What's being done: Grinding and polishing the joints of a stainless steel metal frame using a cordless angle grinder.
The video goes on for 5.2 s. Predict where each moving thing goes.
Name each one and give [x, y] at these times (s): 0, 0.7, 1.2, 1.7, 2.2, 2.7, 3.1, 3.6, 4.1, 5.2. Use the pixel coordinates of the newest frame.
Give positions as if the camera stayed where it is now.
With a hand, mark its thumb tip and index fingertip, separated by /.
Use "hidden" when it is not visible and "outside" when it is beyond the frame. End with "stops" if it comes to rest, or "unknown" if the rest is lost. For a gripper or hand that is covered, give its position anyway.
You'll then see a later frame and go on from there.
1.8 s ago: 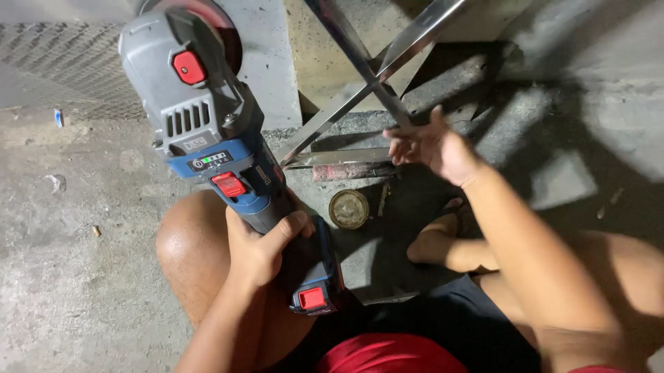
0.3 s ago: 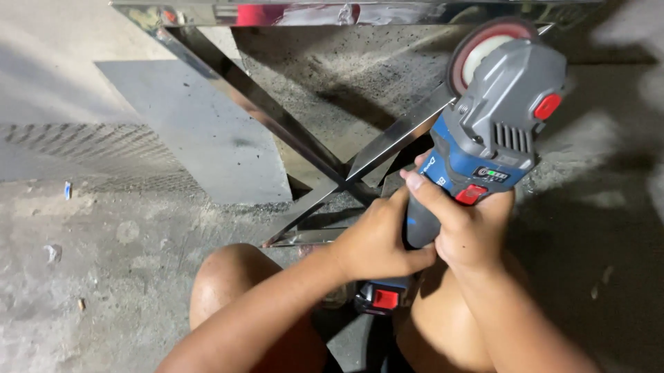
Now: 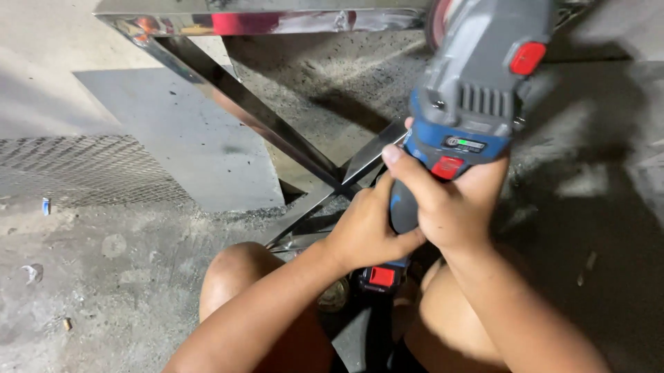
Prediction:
blue and gray cordless angle grinder: [458, 148] [440, 147] [439, 147] [435, 148] [433, 150] [431, 153] [430, 151] [436, 149] [434, 145] [428, 140]
right hand: [400, 155]/[436, 108] [394, 145]/[437, 107] [389, 147]/[419, 116] [386, 149]/[419, 116] [386, 152]/[417, 121] [387, 154]/[422, 121] [387, 154]/[423, 115] [391, 151]/[416, 122] [388, 148]/[414, 120] [383, 145]/[408, 116]

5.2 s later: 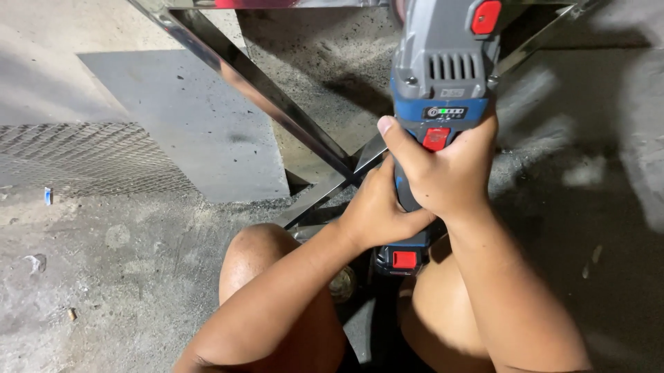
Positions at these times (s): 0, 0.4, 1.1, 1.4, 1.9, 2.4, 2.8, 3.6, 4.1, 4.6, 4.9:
blue and gray cordless angle grinder: [441, 119] [436, 129] [422, 118] [429, 127] [426, 129] [413, 126] [442, 126] [449, 127] [407, 119] [402, 119] [372, 125]
left hand: [430, 208]/[416, 163] [429, 216]/[415, 172] [426, 210]/[409, 165] [428, 215]/[410, 169] [427, 213]/[409, 169] [422, 210]/[403, 170] [427, 211]/[407, 171] [423, 208]/[398, 171] [408, 206]/[388, 163] [399, 206]/[380, 163] [396, 208]/[375, 169]
right hand: [396, 124]/[422, 92] [390, 131]/[421, 95] [382, 126]/[409, 88] [386, 132]/[415, 101] [383, 134]/[407, 103] [372, 134]/[405, 92] [393, 128]/[430, 92] [398, 124]/[422, 100] [360, 127]/[398, 86] [352, 128]/[385, 92] [330, 139]/[359, 85]

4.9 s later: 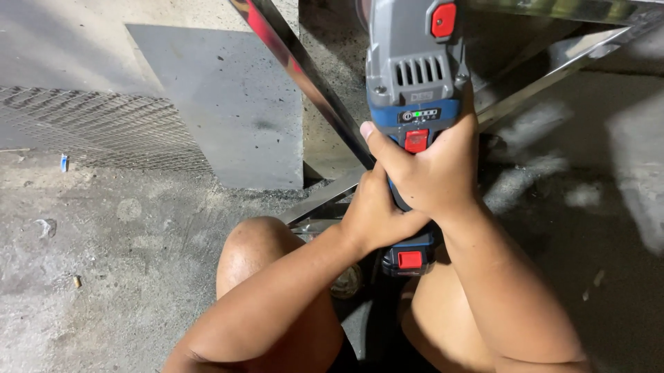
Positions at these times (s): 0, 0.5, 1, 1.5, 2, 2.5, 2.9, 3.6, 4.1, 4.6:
blue and gray cordless angle grinder: [416, 121] [415, 120] [418, 121] [418, 128] [406, 131] [406, 133] [398, 137] [401, 128] [441, 134] [472, 138]
left hand: [427, 206]/[408, 166] [424, 204]/[405, 167] [424, 208]/[401, 164] [428, 209]/[404, 171] [420, 212]/[404, 177] [420, 214]/[401, 175] [417, 213]/[401, 176] [420, 208]/[404, 171] [439, 212]/[416, 174] [450, 215]/[431, 175]
right hand: [377, 130]/[415, 78] [372, 128]/[409, 85] [374, 128]/[409, 89] [376, 134]/[406, 96] [365, 140]/[397, 95] [365, 140]/[394, 106] [360, 145]/[390, 95] [363, 136]/[396, 83] [400, 135]/[427, 107] [426, 136]/[460, 102]

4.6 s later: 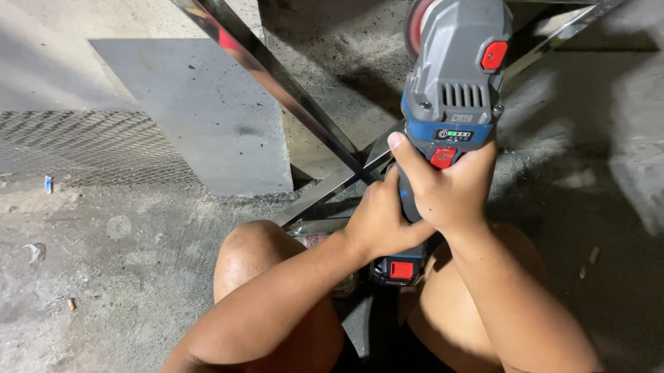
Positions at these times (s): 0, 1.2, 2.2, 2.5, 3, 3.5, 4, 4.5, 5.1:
blue and gray cordless angle grinder: [448, 140] [462, 137] [468, 128] [493, 116] [477, 113] [475, 113] [464, 116] [451, 112] [438, 111]
left hand: [434, 216]/[413, 177] [440, 217]/[414, 181] [436, 217]/[413, 179] [444, 207]/[421, 165] [455, 201]/[430, 174] [451, 192]/[429, 167] [444, 191]/[422, 167] [432, 191]/[423, 155] [426, 194]/[415, 157]
right hand: [401, 141]/[432, 106] [418, 134]/[447, 107] [416, 123]/[487, 86] [444, 117]/[485, 75] [420, 106]/[503, 62] [416, 106]/[494, 62] [410, 106]/[487, 61] [407, 113]/[469, 55] [394, 114]/[459, 53]

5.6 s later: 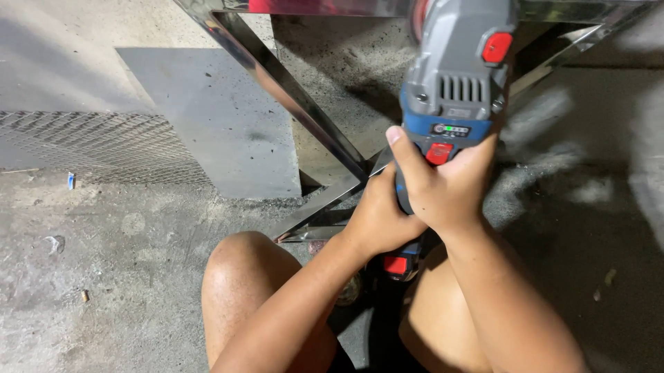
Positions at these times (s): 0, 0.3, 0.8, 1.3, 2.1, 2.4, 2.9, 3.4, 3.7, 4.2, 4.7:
blue and gray cordless angle grinder: [445, 136] [436, 130] [427, 137] [464, 139] [483, 139] [474, 135] [462, 145] [462, 145] [448, 141] [398, 130] [402, 134]
left hand: [428, 213]/[418, 178] [430, 210]/[418, 172] [424, 207]/[416, 171] [442, 214]/[433, 180] [448, 218]/[436, 184] [451, 215]/[439, 182] [444, 216]/[437, 183] [440, 218]/[432, 184] [437, 216]/[430, 181] [418, 204]/[409, 169] [418, 209]/[407, 170]
right hand: [400, 136]/[456, 87] [394, 134]/[450, 81] [388, 140]/[434, 93] [421, 138]/[477, 95] [439, 136]/[493, 100] [430, 137]/[480, 97] [421, 141]/[480, 104] [420, 142]/[492, 94] [407, 139]/[474, 87] [359, 136]/[426, 56] [364, 142]/[412, 83]

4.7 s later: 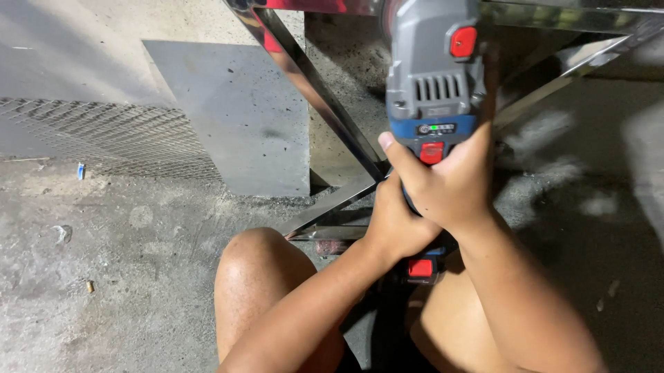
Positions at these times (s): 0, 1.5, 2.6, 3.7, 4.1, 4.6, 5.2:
blue and gray cordless angle grinder: [433, 135] [528, 140] [497, 138] [522, 145] [515, 143] [505, 141] [451, 129]
left hand: [442, 210]/[432, 171] [472, 216]/[457, 182] [469, 212]/[461, 178] [483, 218]/[470, 184] [484, 217]/[474, 188] [470, 215]/[463, 182] [449, 199]/[445, 175]
right hand: [396, 141]/[450, 84] [479, 135]/[537, 110] [455, 132]/[524, 91] [479, 147]/[499, 114] [472, 145]/[488, 120] [514, 147]/[549, 104] [655, 128]/[556, 108]

